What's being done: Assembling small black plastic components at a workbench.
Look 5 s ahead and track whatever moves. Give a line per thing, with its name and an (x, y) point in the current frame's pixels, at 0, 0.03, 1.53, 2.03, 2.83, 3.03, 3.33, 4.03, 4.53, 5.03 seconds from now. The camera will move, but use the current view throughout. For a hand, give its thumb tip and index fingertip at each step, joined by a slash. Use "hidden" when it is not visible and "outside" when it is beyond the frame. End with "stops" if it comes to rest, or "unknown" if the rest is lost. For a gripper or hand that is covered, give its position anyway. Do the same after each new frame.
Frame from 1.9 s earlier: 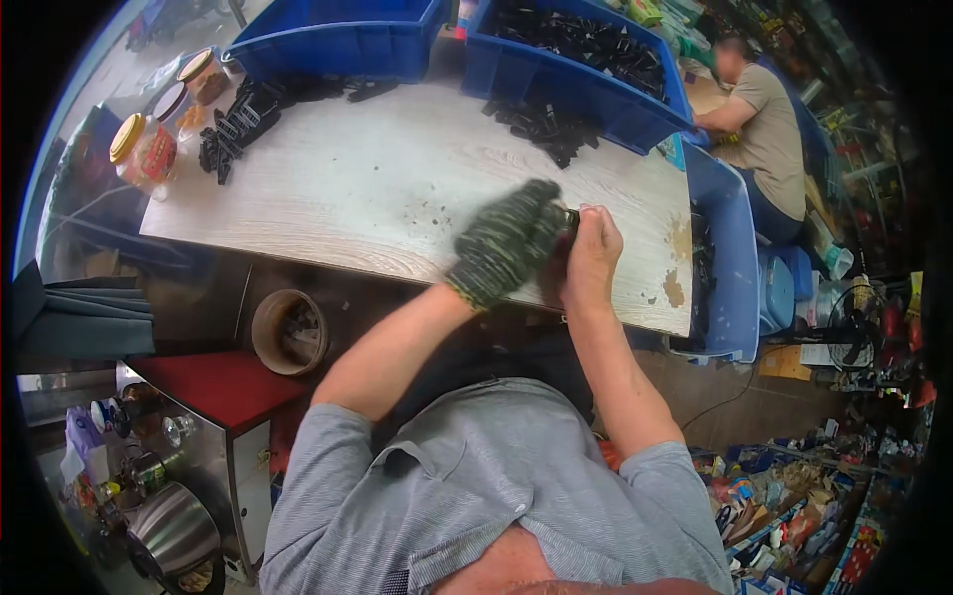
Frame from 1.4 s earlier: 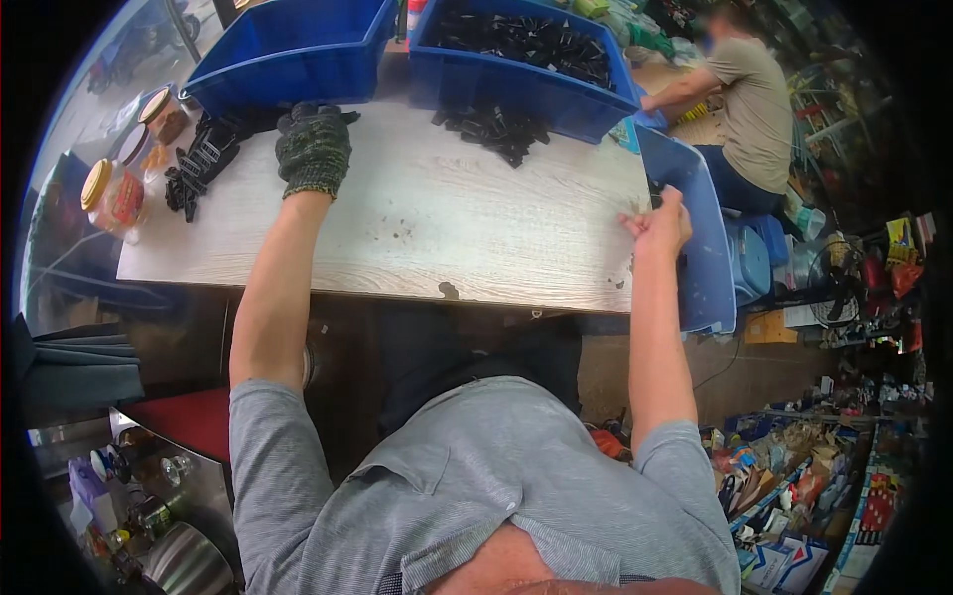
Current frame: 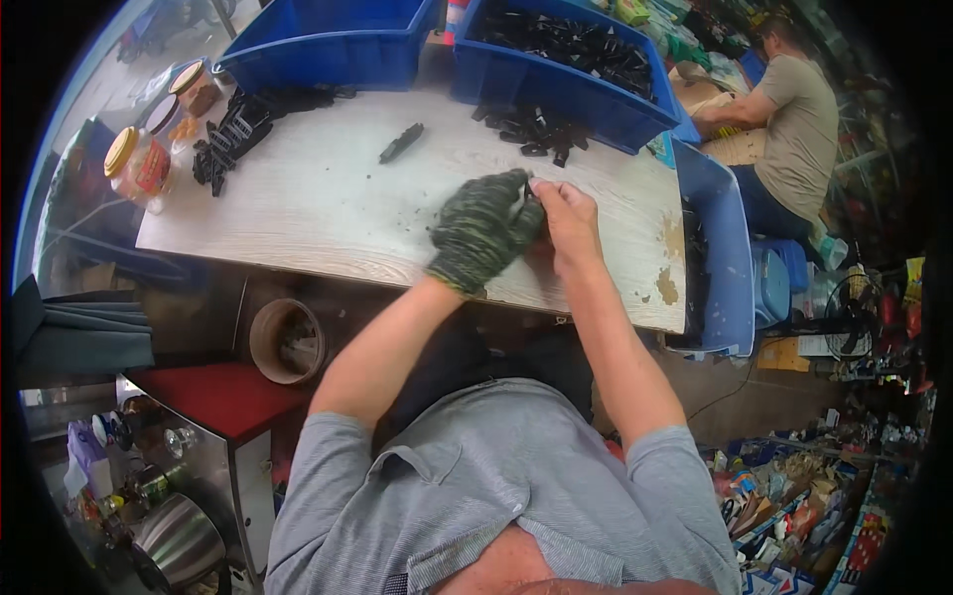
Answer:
long black plastic housing: (401, 143) (401, 143) (542, 212) (537, 210) (660, 196) (685, 215) hidden hidden hidden hidden
long black plastic housing: hidden hidden hidden hidden hidden hidden (381, 122) (428, 156) (413, 160) (413, 160)
small black plastic clip: (529, 184) (532, 182) (546, 201) (543, 200) hidden hidden hidden hidden hidden hidden
small black plastic clip: hidden hidden hidden hidden hidden hidden hidden (566, 164) (523, 175) (515, 194)
left hand: (518, 196)/(507, 171) (528, 200)/(518, 175) (523, 199)/(524, 190) (515, 198)/(509, 177) (388, 118)/(383, 92) (327, 102)/(331, 80) (367, 121)/(374, 110) (422, 148)/(410, 119) (519, 201)/(511, 193) (509, 218)/(505, 206)
right hand: (537, 177)/(535, 193) (535, 179)/(532, 194) (562, 195)/(551, 216) (562, 197)/(554, 218) (683, 196)/(668, 211) (699, 208)/(686, 220) (622, 175)/(619, 188) (564, 149)/(569, 167) (523, 173)/(522, 187) (519, 181)/(512, 206)

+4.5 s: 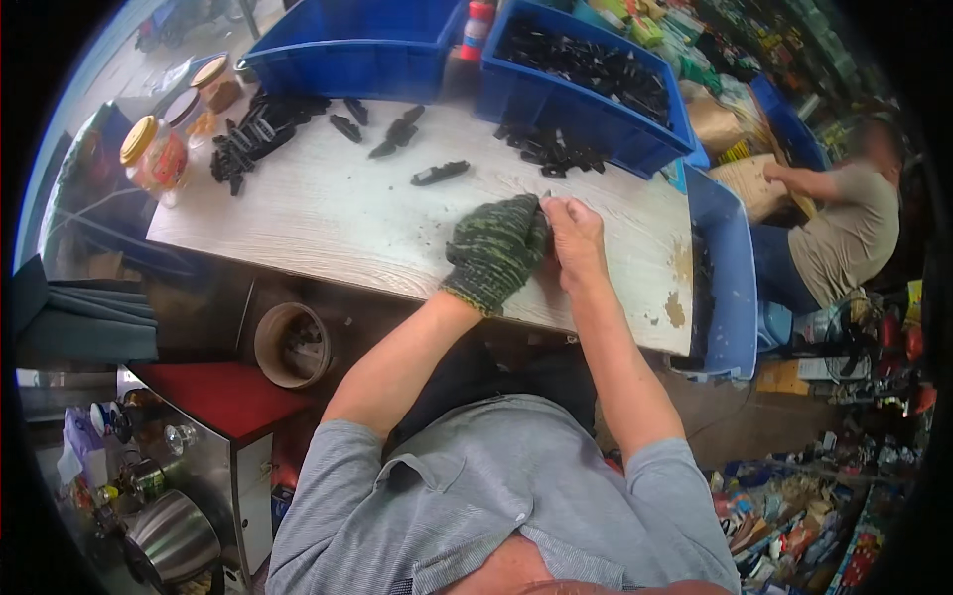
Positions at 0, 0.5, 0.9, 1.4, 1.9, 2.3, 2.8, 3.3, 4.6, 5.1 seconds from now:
long black plastic housing: (439, 174) (439, 174) (446, 169) (548, 236) (551, 237) (551, 234) (579, 219) hidden hidden hidden
long black plastic housing: (392, 143) (392, 143) (392, 143) (392, 143) (392, 143) (392, 143) (392, 143) (448, 173) (451, 173) (445, 179)
small black plastic clip: (545, 199) (537, 217) (541, 219) (557, 218) (557, 227) hidden hidden hidden hidden hidden
small black plastic clip: hidden hidden hidden hidden hidden hidden hidden hidden (591, 172) (557, 225)
left hand: (540, 224)/(532, 215) (530, 240)/(526, 229) (432, 176)/(421, 168) (521, 232)/(526, 220) (530, 223)/(531, 204) (532, 225)/(531, 207) (460, 173)/(451, 147) (427, 175)/(426, 163) (433, 181)/(431, 162) (520, 224)/(535, 196)
right hand: (546, 197)/(543, 211) (542, 205)/(534, 229) (556, 204)/(544, 227) (573, 209)/(560, 228) (572, 217)/(563, 240) (569, 221)/(561, 242) (604, 212)/(590, 228) (635, 183)/(635, 189) (584, 188)/(597, 183) (554, 215)/(553, 219)

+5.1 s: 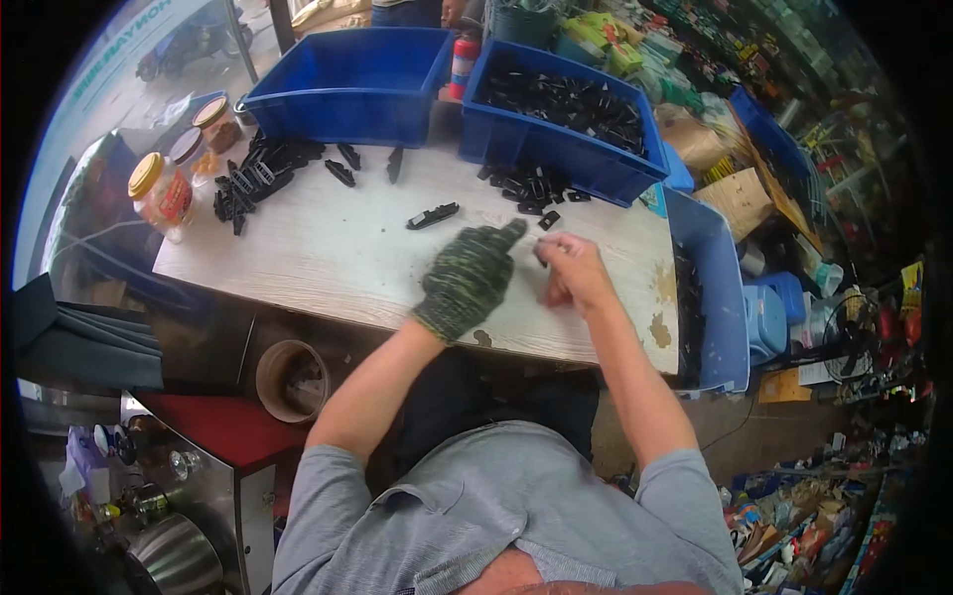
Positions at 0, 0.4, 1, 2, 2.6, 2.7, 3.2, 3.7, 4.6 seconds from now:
long black plastic housing: (432, 217) (432, 217) (446, 209) (546, 271) (640, 239) (668, 248) hidden hidden hidden
long black plastic housing: (395, 164) (395, 164) (395, 164) (395, 164) (398, 156) (412, 158) (458, 208) stops
small black plastic clip: (548, 220) (548, 220) (548, 220) (548, 220) (548, 220) (548, 220) (548, 220) (559, 218) (537, 252)
left hand: (504, 256)/(518, 228) (513, 268)/(521, 247) (460, 221)/(453, 201) (535, 263)/(536, 244) (405, 163)/(397, 152) (404, 169)/(401, 159) (444, 218)/(455, 206) (476, 226)/(473, 206) (466, 217)/(451, 200)
right hand: (538, 245)/(537, 249) (527, 256)/(523, 263) (539, 250)/(533, 273) (556, 249)/(550, 272) (659, 238)/(644, 251) (684, 240)/(670, 250) (571, 208)/(576, 231) (559, 210)/(569, 232) (547, 239)/(539, 260)

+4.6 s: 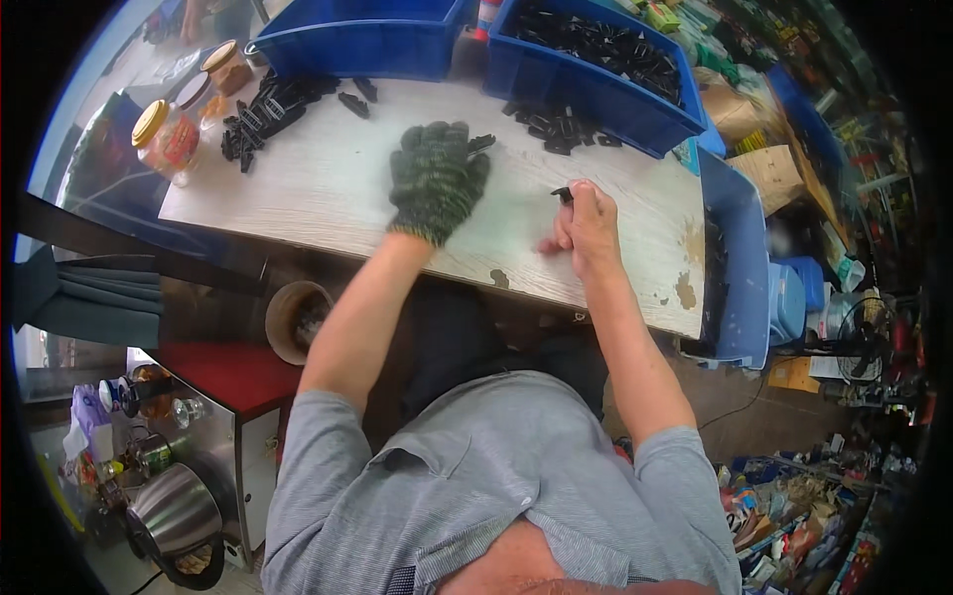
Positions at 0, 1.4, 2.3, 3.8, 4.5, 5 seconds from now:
long black plastic housing: (475, 146) (588, 210) hidden hidden hidden hidden
long black plastic housing: (353, 104) (353, 104) (394, 116) (443, 166) (469, 162) (554, 201)
left hand: (487, 154)/(471, 136) (567, 197)/(567, 178) (384, 129)/(395, 115) (548, 192)/(549, 176) (460, 175)/(453, 158) (536, 200)/(535, 188)
right hand: (574, 181)/(563, 203) (602, 197)/(594, 214) (655, 166)/(653, 169) (564, 182)/(559, 196) (578, 180)/(564, 205) (579, 180)/(567, 206)

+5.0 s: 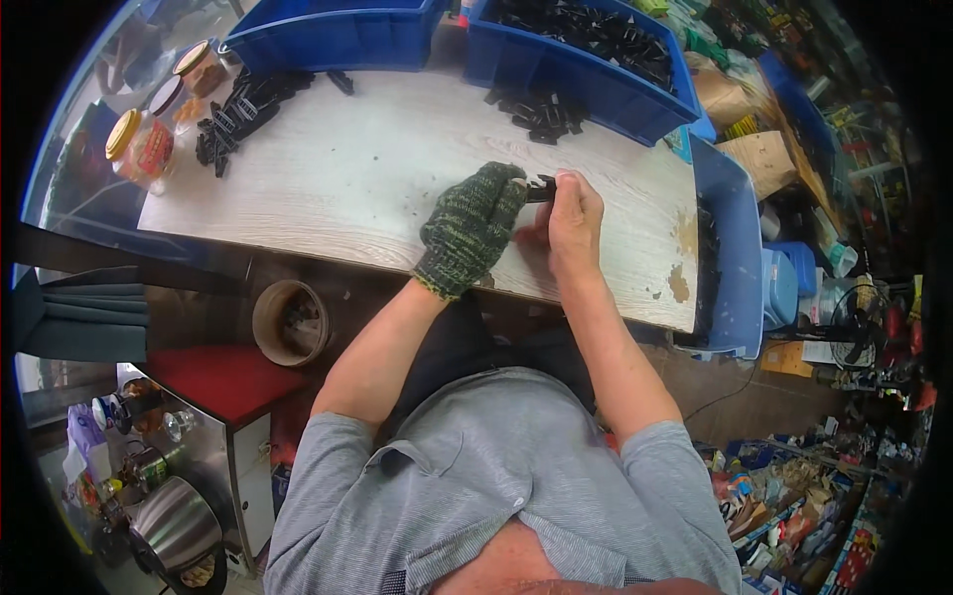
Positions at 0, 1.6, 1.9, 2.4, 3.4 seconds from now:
long black plastic housing: (341, 82) (430, 143) (435, 134) (424, 146) (439, 144)
small black plastic clip: hidden hidden (542, 137) (536, 161) (547, 185)
left hand: (518, 193)/(517, 179) (412, 154)/(430, 140) (425, 147)/(437, 126) (534, 181)/(526, 154) (433, 147)/(419, 130)
right hand: (563, 171)/(551, 197) (541, 141)/(548, 147) (543, 142)/(550, 150) (539, 158)/(538, 170) (557, 168)/(546, 194)

